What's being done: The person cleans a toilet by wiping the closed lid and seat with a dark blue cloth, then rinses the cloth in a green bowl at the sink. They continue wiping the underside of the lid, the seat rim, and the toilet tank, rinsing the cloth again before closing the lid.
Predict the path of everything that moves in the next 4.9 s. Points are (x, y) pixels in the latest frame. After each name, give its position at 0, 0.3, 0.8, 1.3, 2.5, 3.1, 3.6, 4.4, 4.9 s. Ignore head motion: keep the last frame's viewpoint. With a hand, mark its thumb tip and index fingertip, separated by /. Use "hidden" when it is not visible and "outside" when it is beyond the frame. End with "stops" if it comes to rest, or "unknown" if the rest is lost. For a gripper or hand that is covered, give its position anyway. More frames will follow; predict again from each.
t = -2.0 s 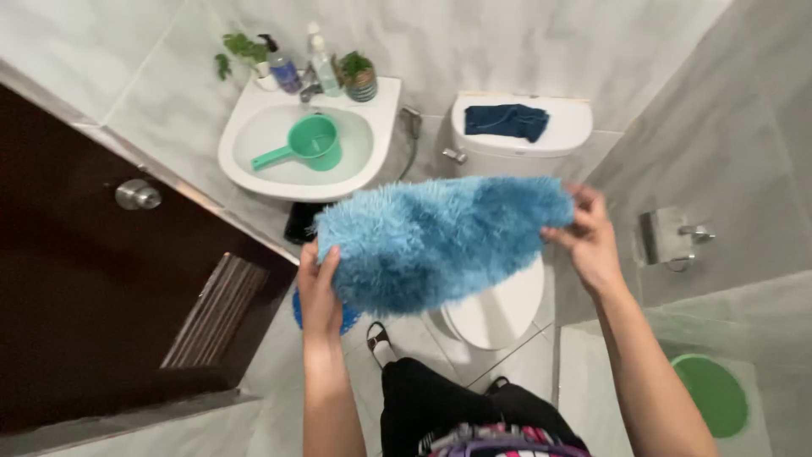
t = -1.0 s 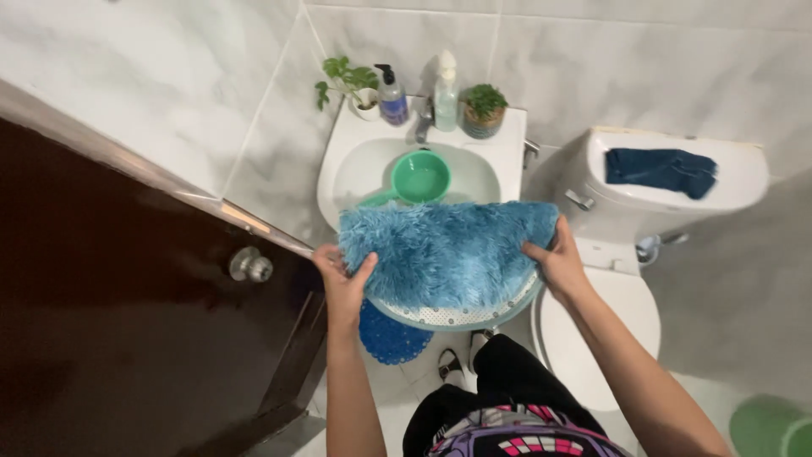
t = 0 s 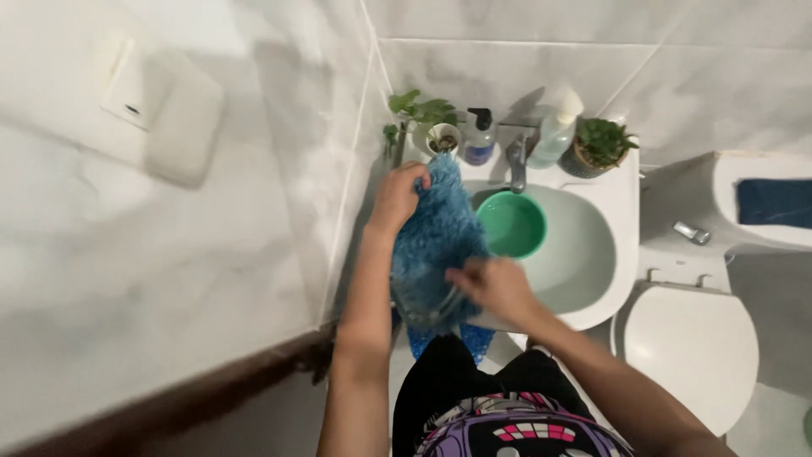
fluffy blue mat: (438, 248) (427, 236) (422, 244) (425, 240) (446, 245) (446, 245) (446, 245) hidden hidden
dark blue cloth: (777, 203) (777, 203) (777, 203) (777, 203) (772, 271) (762, 339) outside (673, 422) (679, 344)
left hand: (409, 184)/(425, 191) (398, 168)/(411, 177) (434, 202)/(427, 180) (432, 225)/(424, 199) outside/(795, 253) (804, 345)/(780, 325) outside (705, 441)/(704, 421) (718, 362)/(723, 347)
right hand: (453, 279)/(473, 287) (435, 228)/(458, 200) (428, 225)/(441, 214) (445, 238)/(452, 215) outside outside outside (704, 438)/(726, 426) (723, 361)/(748, 355)

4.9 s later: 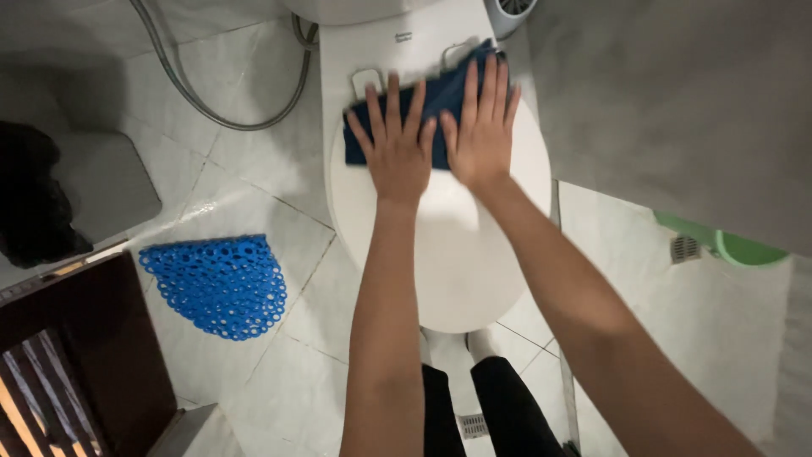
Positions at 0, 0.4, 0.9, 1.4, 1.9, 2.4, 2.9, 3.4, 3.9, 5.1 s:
dark blue cloth: (425, 114) (417, 137) (415, 200) (445, 217) (439, 228) (430, 115) (462, 133) (486, 172) (464, 147) (398, 103)
left hand: (438, 118)/(423, 82) (426, 156)/(409, 120) (426, 223)/(409, 195) (410, 213)/(407, 190) (441, 247)/(432, 215) (421, 106)/(407, 68) (464, 149)/(453, 103) (487, 171)/(498, 137) (457, 152)/(450, 115) (359, 90)/(340, 62)
right hand: (442, 112)/(475, 68) (437, 151)/(445, 108) (428, 204)/(433, 168) (450, 234)/(463, 191) (444, 240)/(459, 201) (426, 122)/(435, 75) (462, 146)/(497, 96) (488, 169)/(520, 129) (457, 150)/(468, 106) unknown

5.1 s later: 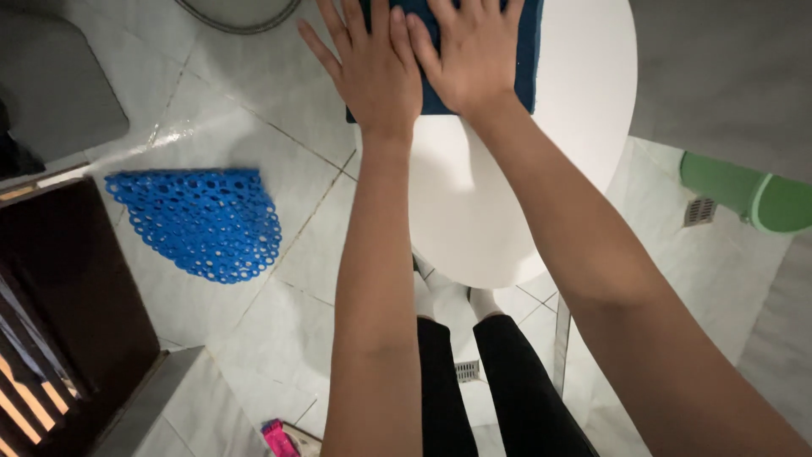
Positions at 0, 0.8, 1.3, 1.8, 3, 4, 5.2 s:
dark blue cloth: (441, 44) (492, 216) (468, 43) (446, 6) (518, 215) (538, 61) (505, 48)
left hand: (400, 20)/outside (487, 224)/(488, 189) (458, 36)/outside unknown

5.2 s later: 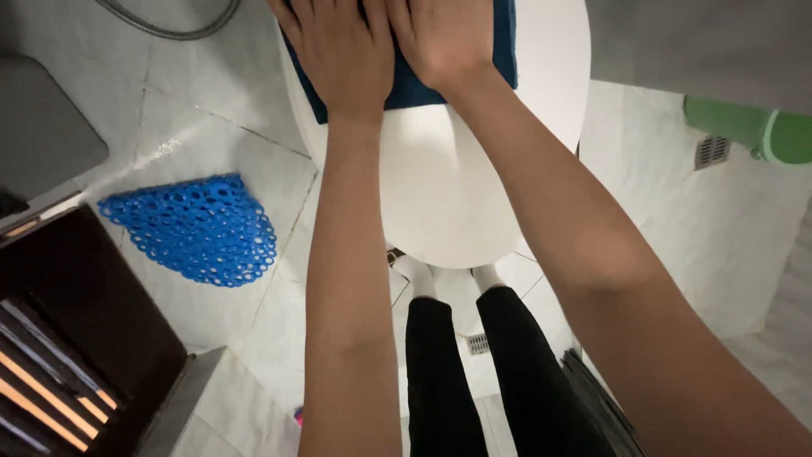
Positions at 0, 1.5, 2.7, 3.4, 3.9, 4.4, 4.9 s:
dark blue cloth: (403, 41) (453, 62) hidden (409, 212) (364, 121) (465, 235) (499, 246)
white toilet lid: (438, 108) (438, 108) (438, 108) (438, 108) (438, 108) (438, 108) (478, 168)
left hand: outside (466, 27)/outside unknown
right hand: outside (482, 50)/(514, 5) unknown

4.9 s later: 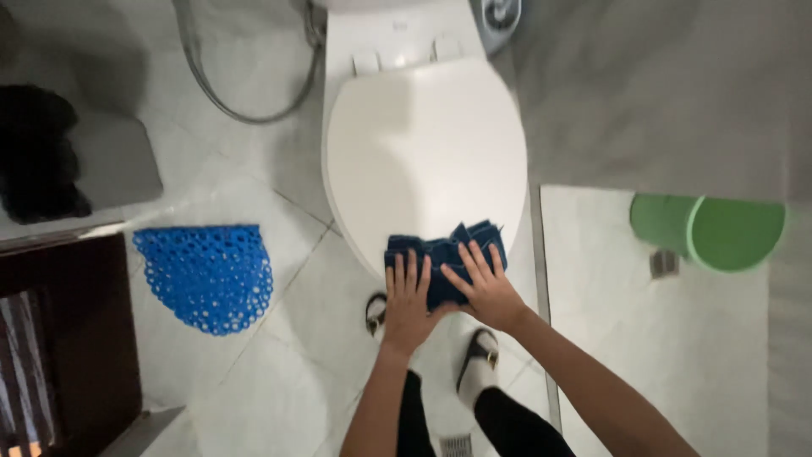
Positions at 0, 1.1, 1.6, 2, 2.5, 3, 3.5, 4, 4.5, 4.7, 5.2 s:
dark blue cloth: (444, 261) (416, 68) outside outside outside outside outside hidden hidden hidden hidden
white toilet lid: (425, 175) (396, 79) outside outside outside stops
left hand: (456, 305)/(428, 254) (397, 123)/(413, 34) outside outside outside outside outside unknown
right hand: (450, 308)/(441, 264) (459, 100)/(411, 62) outside outside outside outside outside unknown

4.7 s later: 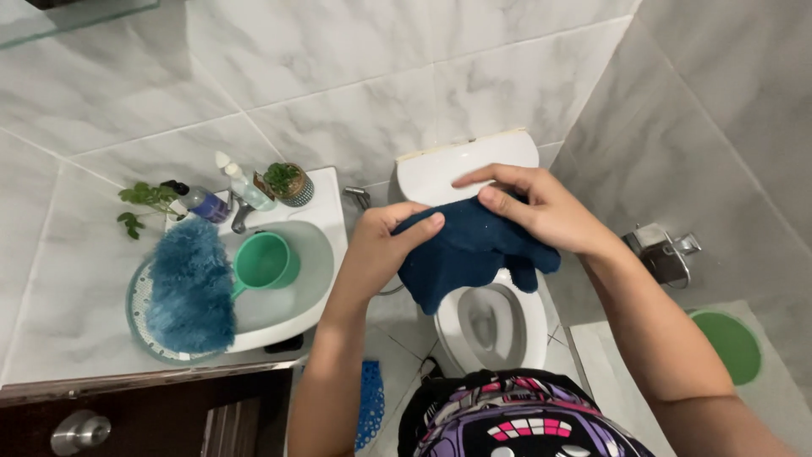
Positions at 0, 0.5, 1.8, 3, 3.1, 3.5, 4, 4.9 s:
dark blue cloth: (469, 246) (500, 243) (493, 248) (233, 322) (220, 315) (224, 308) (249, 293) (245, 252)
left hand: (444, 221)/(446, 222) (499, 226)/(488, 209) (502, 238)/(493, 208) (208, 328)/(214, 320) (194, 319)/(198, 308) (218, 305)/(221, 292) (242, 288)/(242, 276) (249, 268)/(246, 252)
right hand: (479, 216)/(460, 180) (526, 222)/(515, 209) (497, 273)/(486, 280) (255, 300)/(257, 300) (243, 292)/(247, 293) (239, 256)/(243, 258) (235, 222)/(238, 224) (315, 249)/(319, 253)

